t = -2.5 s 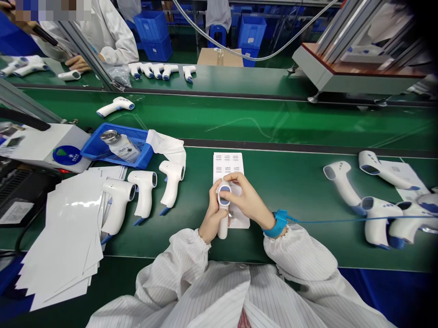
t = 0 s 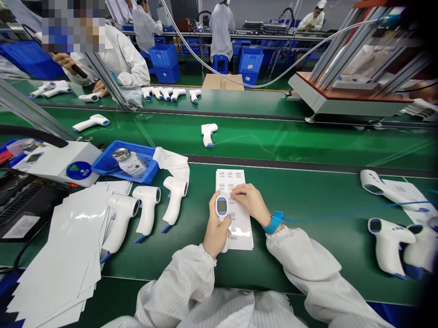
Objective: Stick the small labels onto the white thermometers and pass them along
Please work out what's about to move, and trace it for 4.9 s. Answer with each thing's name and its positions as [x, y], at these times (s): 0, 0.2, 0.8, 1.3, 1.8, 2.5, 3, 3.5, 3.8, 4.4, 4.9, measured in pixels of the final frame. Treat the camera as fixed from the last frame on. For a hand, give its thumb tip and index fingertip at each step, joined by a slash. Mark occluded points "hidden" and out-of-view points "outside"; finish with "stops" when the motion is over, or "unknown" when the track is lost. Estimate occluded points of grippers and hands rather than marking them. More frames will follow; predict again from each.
left hand: [232, 211]/[219, 192] [232, 211]/[219, 193] [231, 213]/[218, 192] [233, 213]/[223, 191] [233, 214]/[223, 191] [233, 216]/[222, 191] [225, 210]/[221, 191] [225, 208]/[220, 191] [228, 216]/[220, 191] [229, 223]/[219, 191] [230, 220]/[220, 191]
right hand: [232, 194]/[230, 197] [234, 194]/[232, 194] [234, 206]/[233, 207] [229, 204]/[229, 205] [226, 200]/[226, 201] [225, 199]/[226, 201] [225, 198]/[225, 201] [224, 198]/[225, 200] [227, 204]/[227, 205] [226, 202]/[225, 203] [225, 200]/[225, 201]

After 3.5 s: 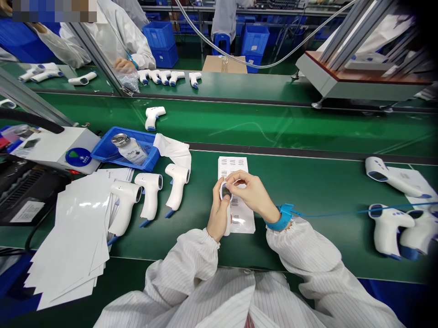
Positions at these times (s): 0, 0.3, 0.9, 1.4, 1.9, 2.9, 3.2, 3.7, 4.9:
left hand: [228, 194]/[223, 178] [231, 202]/[222, 178] [232, 208]/[222, 178] [233, 206]/[223, 178] [233, 207]/[222, 178] [228, 197]/[222, 178] [229, 191]/[226, 179] [226, 188]/[225, 179] [228, 194]/[219, 175]
right hand: [227, 184]/[228, 186] [230, 189]/[231, 191] [229, 187]/[229, 188] [228, 185]/[228, 187] [229, 185]/[228, 186] [231, 185]/[229, 187] [230, 185]/[228, 186] [234, 188]/[237, 190] [234, 188]/[238, 183]

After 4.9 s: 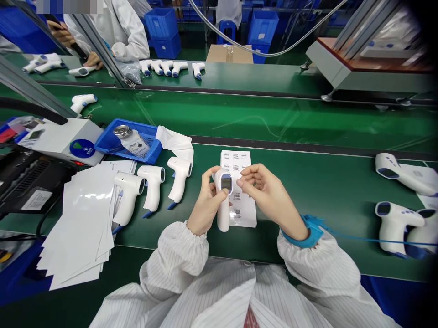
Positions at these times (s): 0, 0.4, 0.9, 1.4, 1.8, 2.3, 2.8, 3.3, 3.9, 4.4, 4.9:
white infrared thermometer: [224, 196] [229, 197] [227, 191] [215, 187] [218, 184] [219, 190] [210, 146] [213, 144] [234, 141] [283, 101] [283, 101]
white infrared thermometer: [393, 225] [393, 225] [393, 225] [393, 225] [393, 225] [393, 225] [393, 225] [393, 225] [393, 225] [393, 225] [319, 188]
left hand: [230, 187]/[221, 169] [237, 210]/[229, 175] [236, 207]/[225, 171] [234, 200]/[218, 161] [235, 195]/[217, 158] [236, 198]/[219, 159] [233, 165]/[208, 117] [234, 165]/[211, 120] [229, 170]/[210, 144] [213, 183]/[211, 175] [267, 198]/[244, 168]
right hand: [237, 182]/[240, 177] [234, 175]/[228, 177] [224, 196]/[223, 173] [236, 189]/[230, 170] [233, 177]/[235, 171] [234, 172]/[238, 169] [237, 163]/[237, 152] [226, 176]/[226, 165] [234, 159]/[236, 157] [307, 158]/[320, 150] [306, 198]/[309, 186]

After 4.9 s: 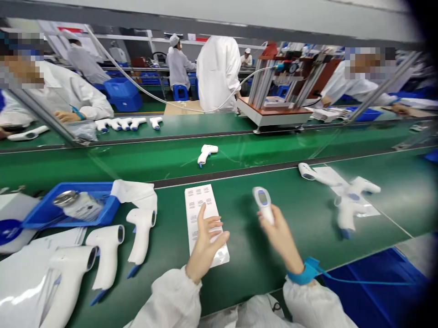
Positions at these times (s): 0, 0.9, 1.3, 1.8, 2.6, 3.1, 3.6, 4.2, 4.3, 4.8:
white infrared thermometer: [264, 205] [190, 245] [190, 241] [187, 243] [190, 243] stops
left hand: [225, 229]/[204, 204] [203, 233]/[190, 216] [202, 233]/[188, 217] [200, 235]/[185, 218] [203, 237]/[188, 217] [203, 238]/[188, 216] [203, 239]/[188, 216] [198, 239]/[189, 217] stops
right hand: [261, 216]/[262, 204] [213, 232]/[208, 227] [206, 227]/[202, 229] [207, 224]/[204, 228] [201, 240]/[201, 243] [194, 226]/[192, 229] stops

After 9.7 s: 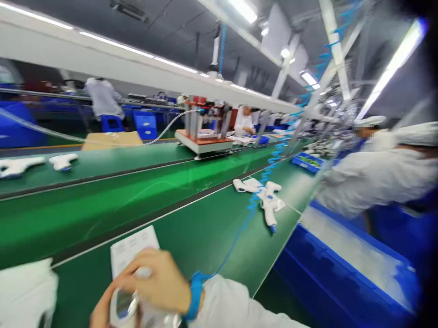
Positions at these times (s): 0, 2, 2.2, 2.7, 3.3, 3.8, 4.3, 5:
left hand: [153, 287]/[127, 266] outside outside/[22, 308] outside/[13, 325] outside unknown
right hand: [111, 288]/[112, 287] [136, 250]/[135, 240] [134, 270]/[131, 268] [125, 299]/[123, 290] outside outside unknown

